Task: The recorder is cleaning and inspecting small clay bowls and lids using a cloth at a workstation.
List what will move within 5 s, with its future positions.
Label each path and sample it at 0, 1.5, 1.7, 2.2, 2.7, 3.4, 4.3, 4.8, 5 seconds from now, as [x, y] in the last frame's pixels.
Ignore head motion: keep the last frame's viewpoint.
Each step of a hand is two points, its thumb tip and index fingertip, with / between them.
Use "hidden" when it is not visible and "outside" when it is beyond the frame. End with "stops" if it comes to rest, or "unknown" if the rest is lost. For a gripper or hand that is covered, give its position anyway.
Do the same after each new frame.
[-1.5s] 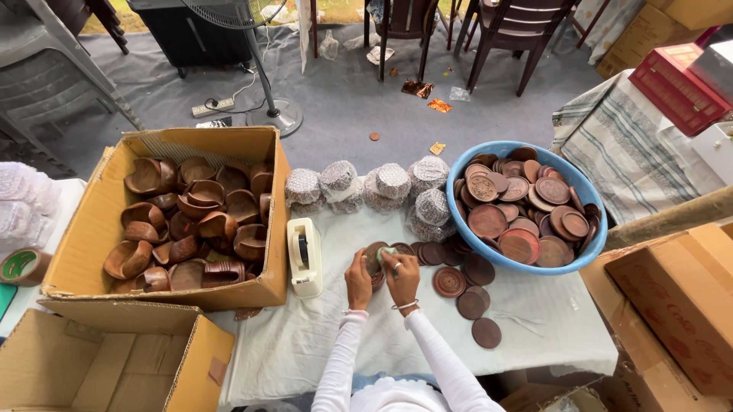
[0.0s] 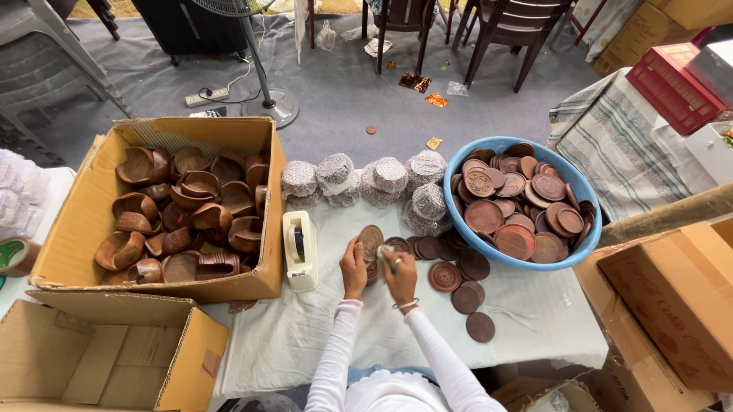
light green cloth: [386, 253] [373, 262] [370, 257] [373, 252] [372, 258] [378, 243] [386, 249] [374, 258] [367, 258]
right hand: [381, 259]/[383, 249] [373, 270]/[366, 261] [370, 269]/[364, 258] [372, 262]/[368, 252] [367, 258]/[367, 248] [376, 245]/[377, 237] [382, 240]/[385, 231] [373, 254]/[373, 243] [366, 260]/[361, 251]

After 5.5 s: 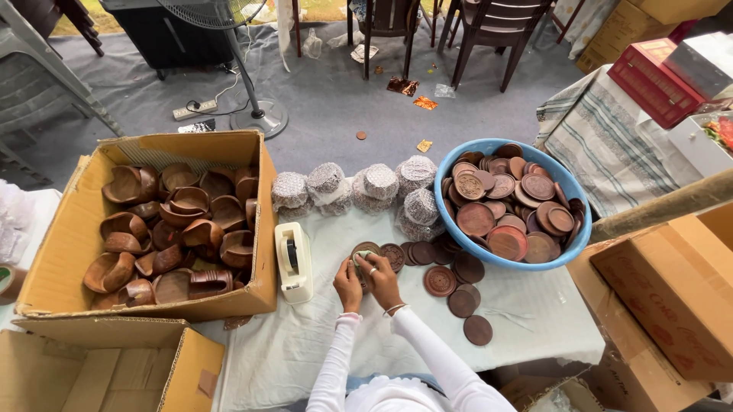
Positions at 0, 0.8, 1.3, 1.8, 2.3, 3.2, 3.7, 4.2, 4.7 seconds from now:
light green cloth: [363, 261] [366, 266] [368, 256] [367, 252] [382, 265] [372, 254] [402, 303] stops
light brown carved clay lid: [365, 256] [363, 255] [362, 263] [365, 263] [363, 262] [365, 266] [349, 272] [361, 271] [368, 273]
left hand: [350, 260]/[352, 254] [349, 260]/[350, 255] [356, 262]/[356, 256] [355, 260]/[357, 258] [350, 260]/[350, 254] [357, 260]/[356, 253] [338, 269]/[332, 262] [355, 279]/[342, 265] [375, 289]/[364, 263]
right hand: [363, 270]/[356, 256] [364, 276]/[361, 263] [370, 258]/[367, 244] [367, 266]/[360, 251] [381, 273]/[374, 264] [373, 261]/[368, 247] [401, 296]/[403, 286] stops

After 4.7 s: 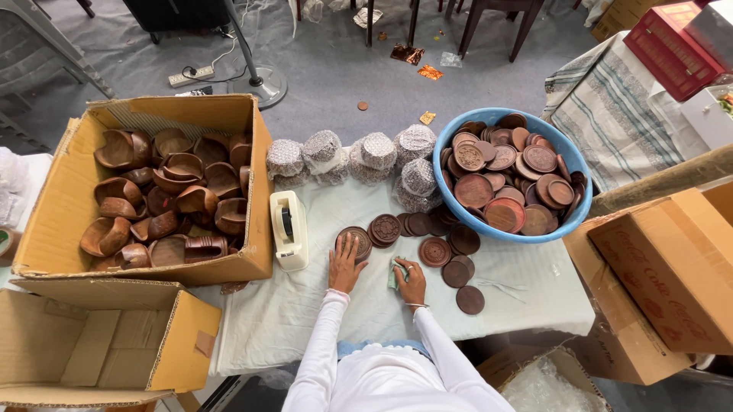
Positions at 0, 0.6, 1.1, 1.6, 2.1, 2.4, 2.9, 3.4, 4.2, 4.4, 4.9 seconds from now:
reddish ringed clay lid: [434, 252] [434, 252] [434, 252] [434, 252] [434, 252] [434, 252] [434, 252] [450, 258] [356, 239] stops
dark brown plain clay lid: [419, 224] [419, 224] [433, 240] [425, 246] stops
left hand: [368, 261]/[357, 236] [404, 251]/[404, 228] [427, 258]/[429, 238] [403, 250]/[410, 232] [405, 252]/[406, 238] [400, 263]/[408, 246] [402, 285]/[415, 266] [397, 281]/[409, 263] [387, 278]/[400, 261] [388, 278]/[399, 263] [388, 283]/[392, 273]
right hand: [395, 266]/[397, 258] [398, 270]/[401, 262] [400, 277]/[405, 272] [395, 282]/[402, 273] [394, 282]/[405, 274] [398, 283]/[405, 270] [423, 273]/[435, 259] [433, 269]/[460, 251] [341, 247]/[369, 213] [343, 244]/[373, 212] [364, 250]/[392, 227]

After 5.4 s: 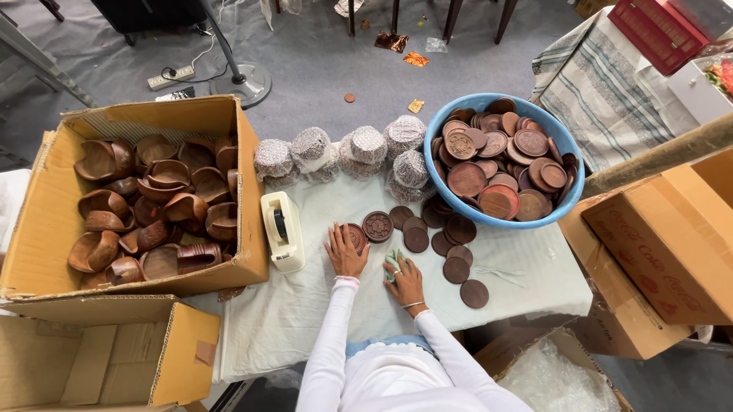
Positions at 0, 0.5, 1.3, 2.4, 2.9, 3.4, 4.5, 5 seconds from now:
light green cloth: [392, 265] [398, 261] [367, 232] [359, 240] [358, 243] [360, 240] [346, 248] [361, 248]
left hand: [369, 245]/[344, 222] [355, 238]/[336, 221] [355, 236]/[371, 227] [342, 237]/[361, 230] [341, 237]/[363, 231] [332, 240]/[356, 230] [311, 243]/[337, 229] [328, 241]/[355, 228]
right hand: [384, 282]/[385, 262] [394, 268]/[393, 254] [363, 247]/[360, 229] [359, 240]/[354, 224] [354, 250]/[355, 229] [356, 252]/[353, 231] [345, 258]/[337, 242] [361, 249]/[358, 233]

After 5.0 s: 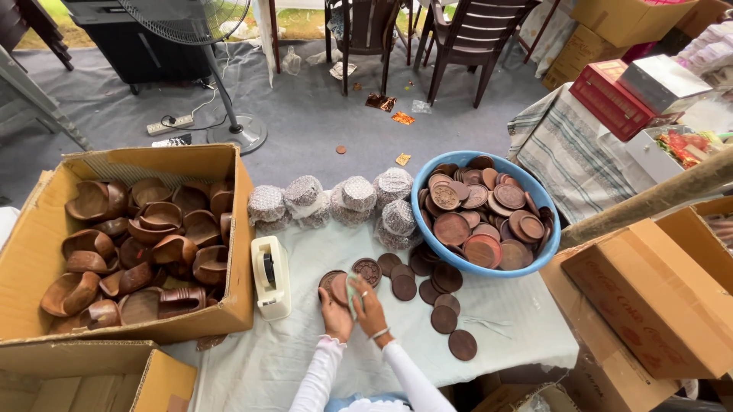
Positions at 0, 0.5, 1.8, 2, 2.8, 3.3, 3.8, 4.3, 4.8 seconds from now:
light green cloth: [352, 295] [349, 287] [348, 282] [345, 293] [354, 279] [346, 281] [348, 292] [356, 280] [348, 285]
left hand: [319, 287]/[346, 275] [330, 287]/[353, 278] [335, 288]/[347, 277] [328, 286]/[341, 274] [342, 287]/[346, 277] [338, 289]/[343, 281] [331, 291]/[339, 279] [341, 293]/[345, 279] [341, 293]/[344, 281]
right hand: [352, 297]/[349, 280] [350, 283]/[348, 271] [346, 282]/[345, 266] [344, 294]/[343, 277] [343, 298]/[341, 280] [337, 302]/[333, 283] [345, 306]/[345, 287] [354, 290]/[353, 273] [342, 307]/[339, 285]

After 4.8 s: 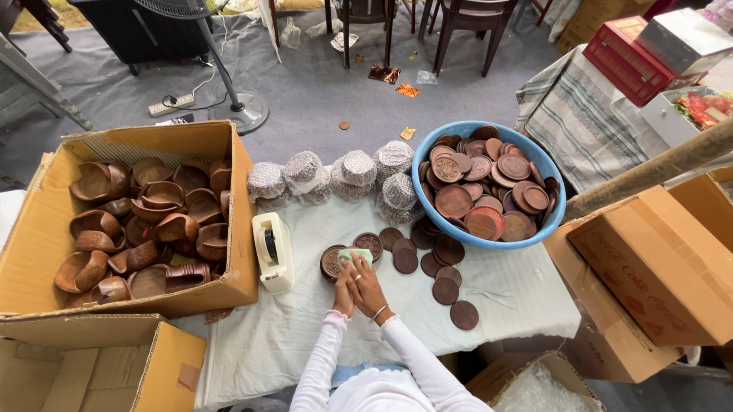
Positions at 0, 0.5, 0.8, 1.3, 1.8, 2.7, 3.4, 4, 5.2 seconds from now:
reddish ringed clay lid: [350, 270] [349, 270] [347, 261] [352, 261] [355, 263] [353, 264] [350, 255] [345, 265] [343, 246]
left hand: [348, 265]/[351, 254] [353, 266]/[350, 254] [348, 264]/[345, 251] [345, 260]/[347, 249] [362, 277]/[355, 249] [362, 272]/[360, 257] [347, 253]/[337, 245] [341, 244]/[348, 251] [330, 243]/[330, 238]
right hand: [349, 278]/[346, 257] [345, 276]/[339, 257] [359, 264]/[358, 248] [363, 263]/[357, 246] [361, 258]/[360, 241] [354, 265]/[346, 255] [361, 263]/[370, 243] [353, 247]/[346, 243] [355, 249]/[359, 228]

